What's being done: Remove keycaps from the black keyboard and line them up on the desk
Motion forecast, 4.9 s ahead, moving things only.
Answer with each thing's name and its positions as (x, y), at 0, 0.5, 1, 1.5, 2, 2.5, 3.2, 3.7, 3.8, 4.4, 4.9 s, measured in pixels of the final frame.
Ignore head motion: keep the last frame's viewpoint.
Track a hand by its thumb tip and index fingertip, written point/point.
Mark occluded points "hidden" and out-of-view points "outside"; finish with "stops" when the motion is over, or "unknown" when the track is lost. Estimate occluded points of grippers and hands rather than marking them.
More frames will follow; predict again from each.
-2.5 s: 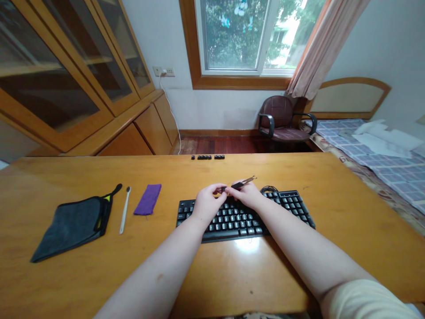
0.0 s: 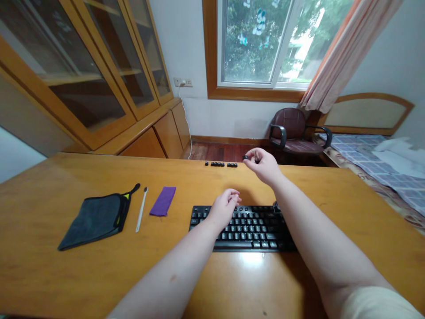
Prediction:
wire keycap puller: (256, 159) (243, 160) (242, 161) (241, 162) (242, 161) (241, 161) (244, 158) (266, 180) (269, 182) (265, 186) (254, 192)
black keyboard: (259, 229) (259, 229) (259, 229) (259, 229) (259, 229) (259, 229) (259, 229) (259, 229) (254, 227) (248, 229) (241, 230)
black keycap: (244, 158) (240, 164) stops
left hand: (237, 196)/(239, 195) (240, 200)/(243, 201) (241, 201)/(244, 201) (241, 202)/(244, 202) (241, 202)/(244, 202) (240, 202)/(244, 202) (240, 202)/(244, 202) (249, 214)/(249, 205) (257, 229)/(252, 206) (258, 254)/(255, 218) (247, 216)/(243, 207)
right hand: (245, 160)/(246, 158) (241, 167)/(242, 165) (241, 167)/(241, 165) (240, 167)/(241, 164) (241, 167)/(241, 164) (241, 167)/(241, 164) (241, 158)/(242, 159) (265, 168)/(263, 177) (265, 176)/(266, 180) (256, 189)/(258, 191) (247, 198)/(247, 199)

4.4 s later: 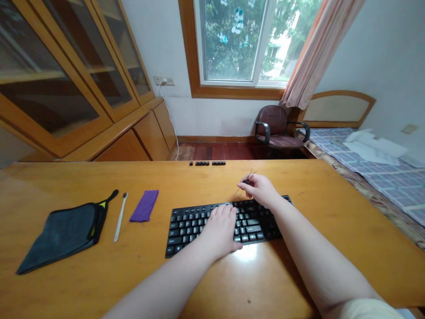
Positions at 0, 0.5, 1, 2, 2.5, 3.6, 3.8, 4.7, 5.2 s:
wire keycap puller: (246, 181) (236, 188) (230, 199) (232, 198) (240, 189) (238, 193) (240, 193) (239, 197) (237, 197)
black keycap: hidden hidden hidden (225, 209) (229, 199) (225, 201) (226, 201) (224, 197) (225, 197)
left hand: (243, 247)/(239, 213) (231, 212)/(227, 204) (232, 213)/(228, 209) (231, 210)/(227, 208) (230, 208)/(229, 197) (225, 200)/(228, 200) (226, 201)/(228, 200) (223, 197)/(217, 196) (223, 197)/(222, 193)
right hand: (237, 185)/(240, 187) (229, 194)/(231, 196) (224, 206)/(227, 207) (226, 202)/(229, 206) (230, 191)/(233, 197) (227, 197)/(228, 200) (228, 200)/(228, 201) (227, 201)/(226, 197) (226, 201)/(224, 196)

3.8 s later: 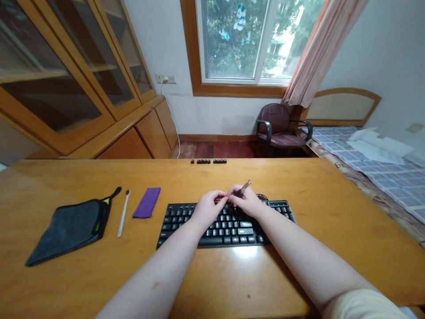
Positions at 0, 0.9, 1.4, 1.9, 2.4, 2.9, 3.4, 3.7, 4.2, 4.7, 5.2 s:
wire keycap puller: (240, 191) (240, 195) (238, 195) (259, 150) (237, 156) (233, 158) (240, 151) (257, 143) (243, 182) (239, 188) (232, 194)
black keycap: (226, 198) (225, 195) (226, 195) (242, 154) (233, 160) stops
left hand: (227, 199)/(229, 198) (224, 194)/(218, 193) (224, 195)/(222, 191) (227, 199)/(227, 192) (227, 201)/(230, 197) (228, 202)/(231, 198) (228, 202)/(231, 198) (228, 202)/(230, 199) (236, 212)/(234, 203) (230, 212)/(228, 203) (231, 211)/(230, 206)
right hand: (229, 197)/(228, 199) (227, 199)/(226, 194) (227, 199)/(224, 194) (240, 155)/(244, 151) (233, 163)/(234, 161) (230, 164)/(231, 161) (235, 151)/(237, 153) (265, 132)/(249, 143) (234, 183)/(238, 186) (233, 194)/(234, 193) (226, 200)/(231, 201)

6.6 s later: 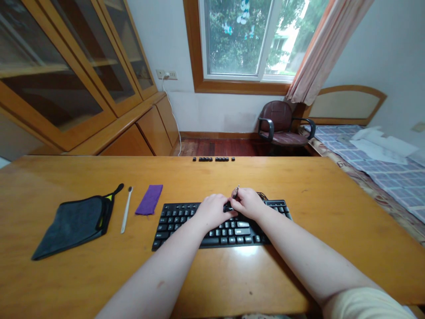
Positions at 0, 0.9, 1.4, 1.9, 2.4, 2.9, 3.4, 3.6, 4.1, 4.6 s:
wire keycap puller: (235, 195) (247, 185) (240, 187) (241, 186) (239, 191) (240, 190) (242, 187) (243, 188) (243, 191) (236, 194)
black keycap: (229, 206) (237, 195) (229, 196) (230, 196) (225, 194) (224, 193) (225, 192) (225, 193) (223, 191) (226, 195)
left hand: (237, 213)/(229, 207) (237, 213)/(232, 204) (231, 200)/(233, 195) (231, 201)/(233, 196) (228, 197)/(231, 193) (226, 195)/(229, 189) (224, 190)/(228, 189) (225, 191)/(227, 192) (224, 188)/(220, 188) (227, 192)/(223, 191)
right hand: (231, 200)/(232, 200) (240, 188)/(241, 193) (233, 190)/(234, 195) (233, 189)/(235, 197) (231, 193)/(229, 198) (233, 192)/(228, 195) (235, 189)/(228, 193) (235, 190)/(229, 194) (233, 194)/(231, 199) (228, 201)/(225, 194)

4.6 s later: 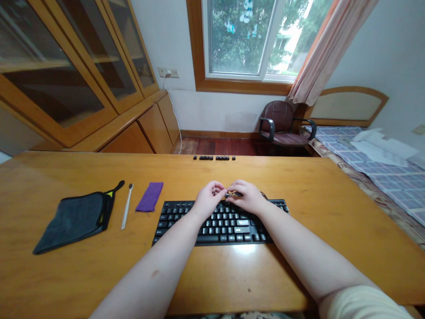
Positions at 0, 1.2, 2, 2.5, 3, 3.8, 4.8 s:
wire keycap puller: (236, 193) (242, 156) (240, 155) (240, 156) (242, 155) (243, 182) (239, 192)
black keycap: (226, 193) (238, 158) stops
left hand: (227, 191)/(223, 190) (227, 193)/(228, 196) (226, 194)/(228, 196) (226, 194)/(228, 196) (227, 194)/(228, 196) (234, 205)/(236, 197) (237, 212)/(234, 204)
right hand: (228, 200)/(225, 192) (239, 161)/(240, 157) (238, 159)/(240, 159) (238, 159)/(239, 159) (239, 155)/(241, 157) (238, 189)/(239, 190) (233, 201)/(236, 199)

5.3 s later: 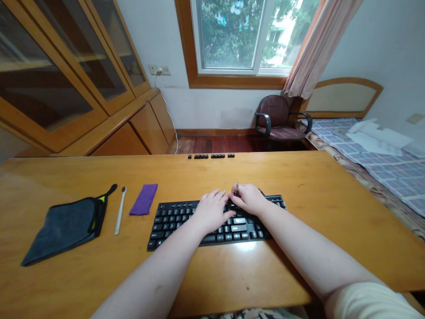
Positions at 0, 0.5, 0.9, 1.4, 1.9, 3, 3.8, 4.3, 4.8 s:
wire keycap puller: (236, 191) (236, 187) (237, 186) (244, 181) (240, 184) (238, 187) (238, 188) (240, 186) (238, 191)
black keycap: hidden (231, 202) (231, 202) (233, 193) (226, 195) (225, 196) (223, 192) (225, 192) (224, 197)
left hand: (235, 213)/(231, 197) (235, 213)/(232, 196) (236, 212)/(232, 196) (233, 206)/(229, 191) (228, 199)/(229, 192) (230, 202)/(232, 197) (227, 197)/(226, 192) (224, 192)/(228, 190) (226, 193)/(228, 194)
right hand: (230, 195)/(232, 196) (229, 191)/(232, 195) (231, 189)/(235, 194) (234, 183)/(237, 190) (232, 186)/(232, 196) (231, 191)/(227, 196) (230, 192)/(225, 194) (232, 190)/(227, 192) (231, 196)/(226, 198)

